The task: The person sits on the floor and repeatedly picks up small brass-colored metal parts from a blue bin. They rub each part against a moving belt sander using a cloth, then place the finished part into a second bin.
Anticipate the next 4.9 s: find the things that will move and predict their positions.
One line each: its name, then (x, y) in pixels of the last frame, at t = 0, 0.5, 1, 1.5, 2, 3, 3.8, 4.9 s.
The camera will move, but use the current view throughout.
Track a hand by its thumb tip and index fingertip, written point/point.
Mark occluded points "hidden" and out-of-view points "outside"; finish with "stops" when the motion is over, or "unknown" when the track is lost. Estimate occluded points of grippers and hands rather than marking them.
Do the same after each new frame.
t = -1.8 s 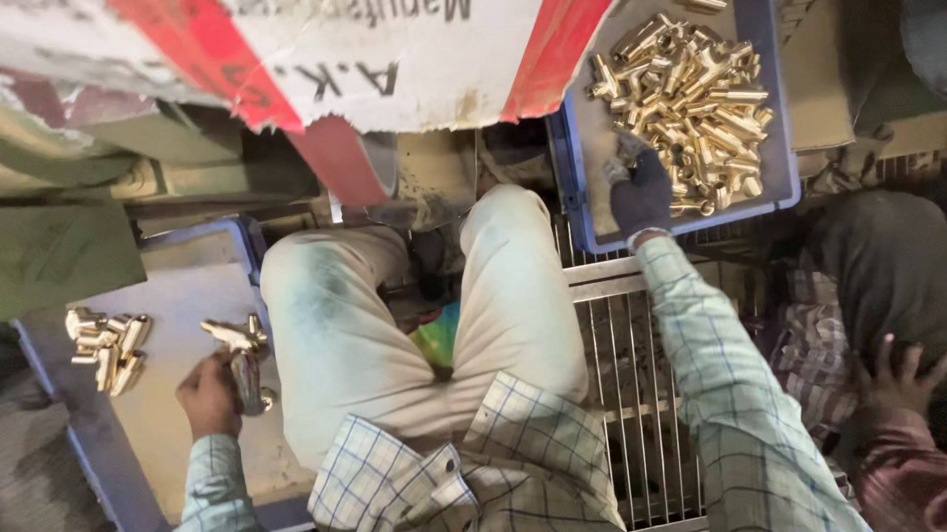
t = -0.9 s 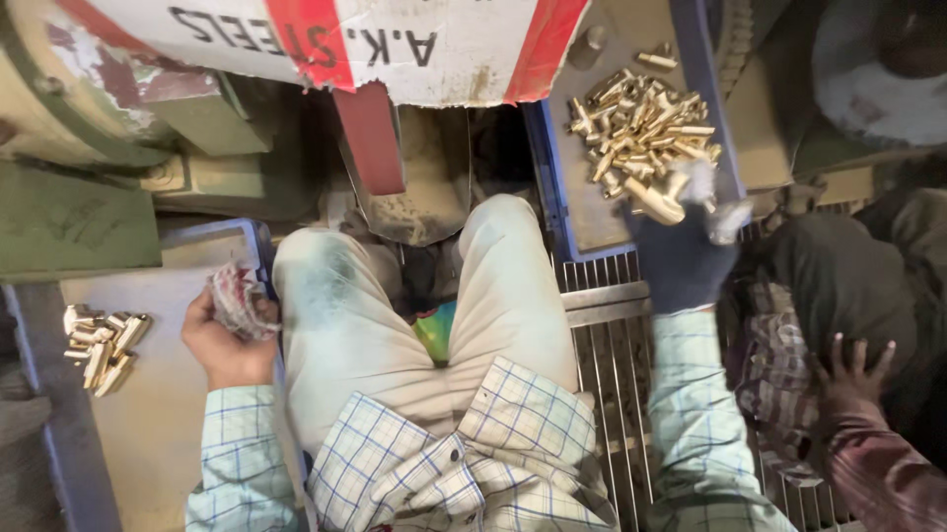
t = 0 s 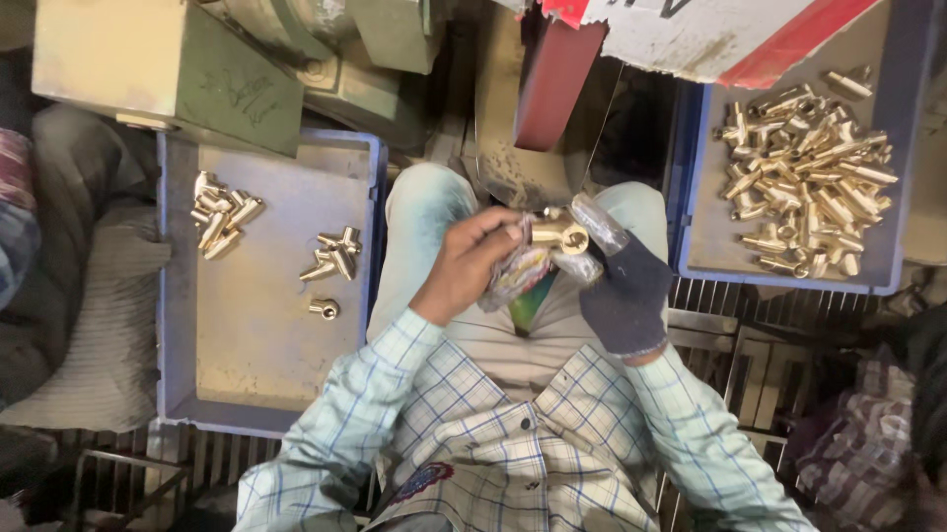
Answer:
multicolored cloth rag: (516, 272) (518, 196) (518, 191) (516, 206) (520, 225) (513, 186) (505, 266) (513, 190)
brass tee fitting: (559, 236) (551, 146) (543, 150) (546, 168) (558, 189) (537, 142) (539, 230) (537, 145)
left hand: (516, 233)/(527, 227) (520, 153)/(525, 161) (519, 150)/(527, 155) (521, 167)/(521, 162) (521, 184)/(526, 192) (512, 147)/(521, 152) (496, 232)/(502, 220) (512, 149)/(519, 157)
right hand: (566, 247)/(582, 205) (561, 164)/(568, 140) (567, 144)/(561, 149) (571, 147)/(554, 165) (573, 204)/(575, 164) (554, 160)/(565, 134) (547, 251)/(567, 180) (565, 141)/(556, 138)

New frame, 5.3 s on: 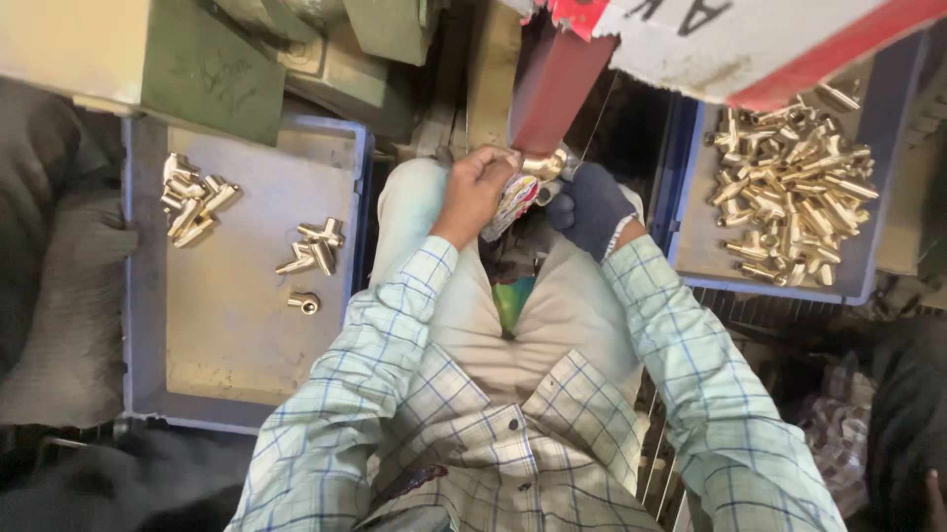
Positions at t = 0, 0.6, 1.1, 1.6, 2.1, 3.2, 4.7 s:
multicolored cloth rag: (512, 204) (448, 288) (321, 278) (334, 220) (421, 215) (531, 285) (521, 208)
brass tee fitting: (543, 164) (464, 227) (306, 235) hidden hidden (308, 216) (308, 216)
brass tee fitting: hidden hidden hidden hidden hidden (627, 266) (549, 183)
left hand: (513, 160)/(518, 161) (451, 253)/(445, 230) (297, 251)/(305, 252) (300, 194)/(329, 183) (397, 176)/(418, 181) (510, 256)/(530, 244) (524, 167)/(532, 171)
right hand: (563, 161)/(553, 165) (531, 271)/(531, 242) (747, 249)/(768, 252) (739, 242)/(780, 241) (708, 251)/(745, 227) (625, 284)/(630, 234) (572, 164)/(569, 164)

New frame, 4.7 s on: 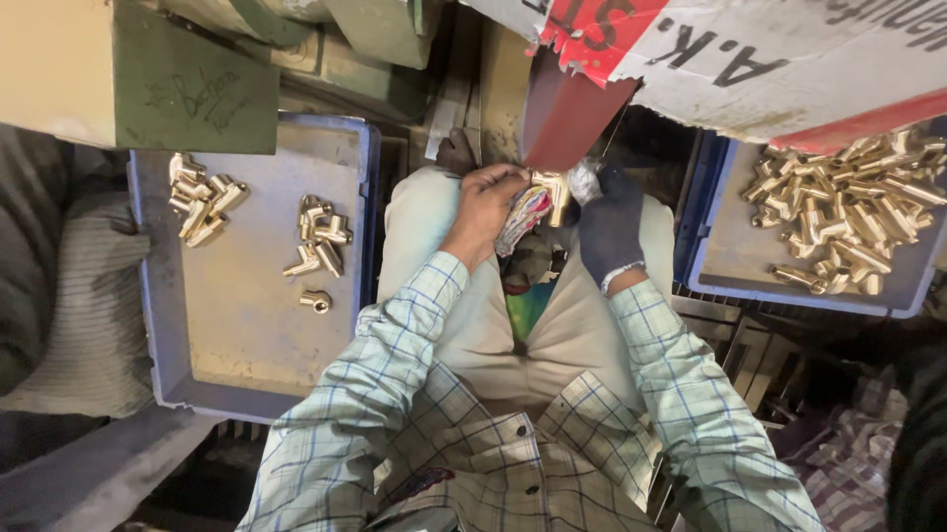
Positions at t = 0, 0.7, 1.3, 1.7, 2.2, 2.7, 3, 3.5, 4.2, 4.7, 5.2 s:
multicolored cloth rag: (522, 219) (511, 297) (524, 225) (524, 219) (520, 218) (523, 269) (514, 337) (380, 264) (309, 264) (374, 222) (524, 360)
brass tee fitting: (552, 192) (560, 253) (555, 185) (555, 177) (549, 185) (564, 219) (561, 290) (380, 221) (307, 216) stops
brass tee fitting: hidden hidden hidden hidden hidden hidden hidden hidden hidden (784, 324) (578, 324)
left hand: (525, 175)/(534, 180) (523, 269)/(525, 245) (527, 180)/(532, 186) (525, 175)/(530, 179) (519, 177)/(530, 182) (527, 236)/(528, 224) (511, 302)/(518, 281) (368, 234)/(374, 217) (287, 226)/(296, 228) (343, 209)/(381, 185) (531, 317)/(547, 301)
right hand: (576, 173)/(573, 171) (588, 288)/(593, 244) (570, 206)/(579, 175) (558, 202)/(577, 167) (567, 209)/(563, 192) (596, 235)/(575, 216) (558, 329)/(585, 294) (683, 267)/(706, 236) (775, 213)/(786, 199) (832, 331)/(788, 292) (564, 350)/(592, 292)

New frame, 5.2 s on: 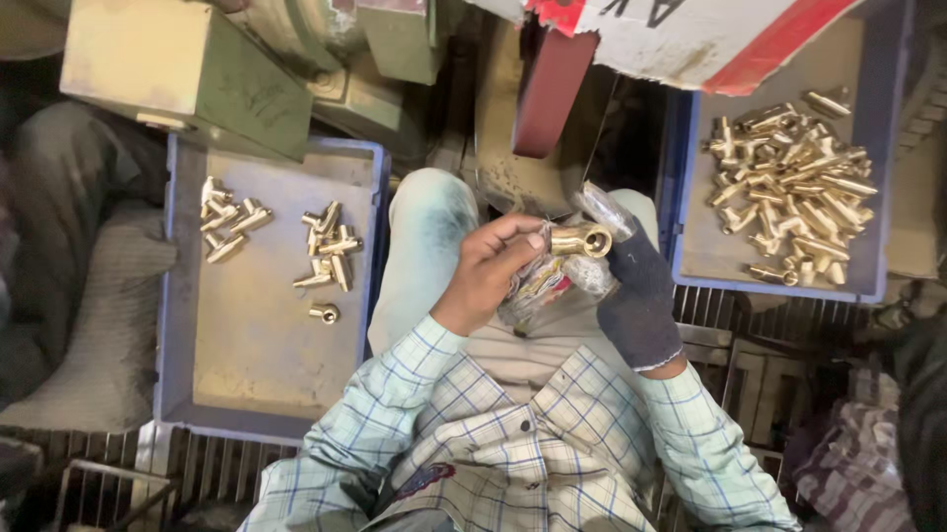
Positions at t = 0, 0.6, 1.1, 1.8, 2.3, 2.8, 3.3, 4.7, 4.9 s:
multicolored cloth rag: (534, 285) (519, 211) (512, 195) (515, 250) (518, 200) (515, 196) (514, 190) (319, 282) (336, 251)
brass tee fitting: (580, 239) (544, 178) (538, 187) (559, 233) (543, 176) (540, 178) (540, 172) (335, 241) (335, 241)
left hand: (539, 241)/(552, 233) (520, 174)/(523, 177) (513, 157)/(518, 160) (532, 227)/(530, 206) (517, 163)/(523, 169) (515, 160)/(521, 163) (513, 149)/(519, 155) (316, 247)/(302, 250) (325, 216)/(324, 219)
right hand: (570, 256)/(590, 199) (565, 176)/(567, 149) (561, 147)/(558, 147) (581, 233)/(582, 188) (557, 174)/(563, 144) (557, 154)/(566, 142) (559, 203)/(561, 196) (745, 236)/(750, 216) (742, 221)/(753, 204)

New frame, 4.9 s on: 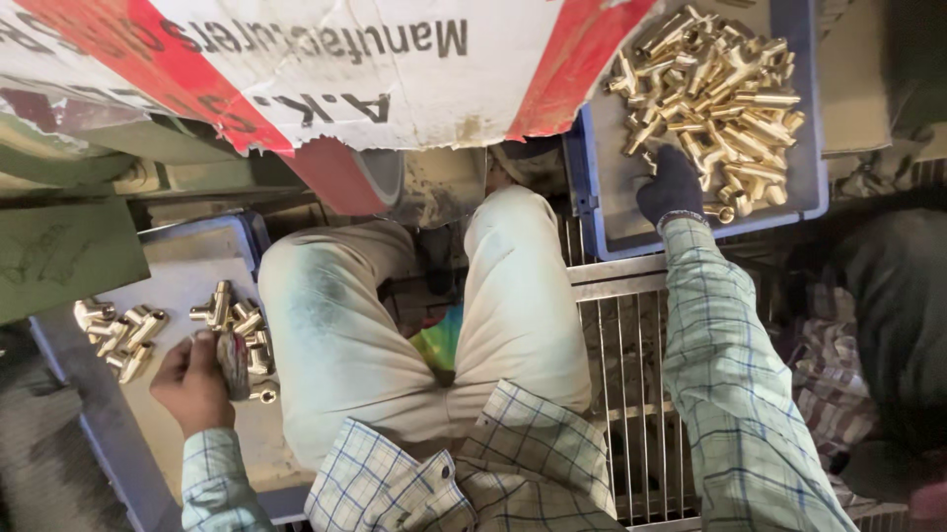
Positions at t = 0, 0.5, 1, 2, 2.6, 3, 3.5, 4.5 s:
multicolored cloth rag: (232, 365) (246, 335) (354, 326) (387, 271) (384, 261) (377, 270) (382, 329) (381, 265)
brass tee fitting: hidden (627, 194) (525, 295) (411, 213) (423, 215) (406, 202) (419, 266) (411, 218)
left hand: (203, 338)/(207, 337) (196, 313)/(216, 300) (309, 313)/(321, 291) (372, 234)/(381, 234) (366, 219)/(379, 221) (357, 229)/(370, 228) (359, 293)/(374, 288) (366, 224)/(378, 226)
right hand: (648, 180)/(656, 158) (606, 209)/(619, 177) (550, 306)/(503, 293) (401, 240)/(393, 212) (428, 199)/(424, 198) (404, 211)/(392, 225) (413, 313)/(396, 274) (410, 214)/(403, 194)

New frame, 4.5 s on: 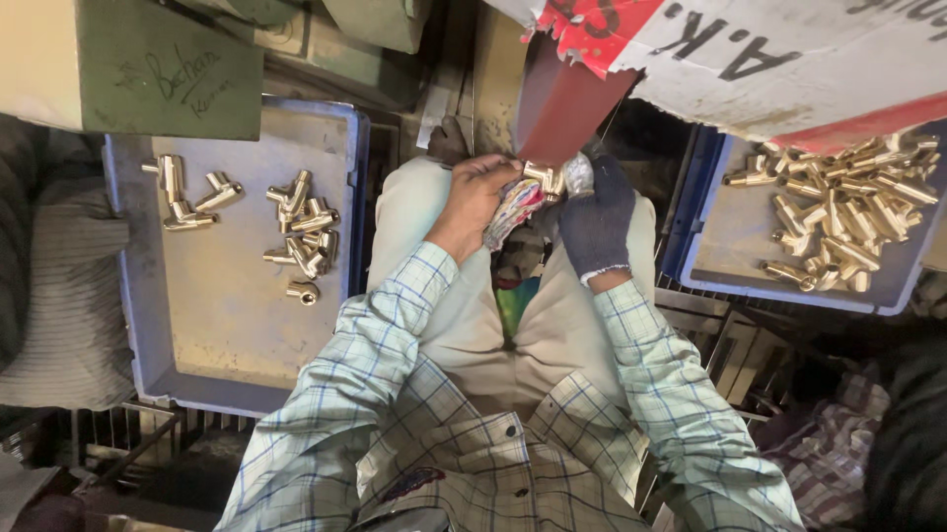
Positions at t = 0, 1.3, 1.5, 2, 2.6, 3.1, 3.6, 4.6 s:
multicolored cloth rag: (513, 211) (377, 255) (297, 265) (319, 264) (322, 224) (542, 362) (515, 278) (517, 214)
brass tee fitting: (545, 177) (382, 181) (288, 206) (315, 231) stops
brass tee fitting: hidden hidden hidden hidden (794, 268) (597, 329) (556, 251) (549, 182)
left hand: (518, 165)/(527, 172) (377, 221)/(366, 203) (289, 223)/(277, 241) (302, 226)/(303, 234) (286, 210)/(316, 187) (542, 314)/(565, 307) (522, 240)/(520, 233) (518, 171)/(526, 172)
right hand: (578, 171)/(578, 149) (671, 257)/(687, 224) (737, 232)/(753, 213) (761, 176)/(791, 191) (813, 278)/(808, 247) (586, 370)/(615, 309) (565, 272)/(578, 234) (574, 198)/(565, 189)

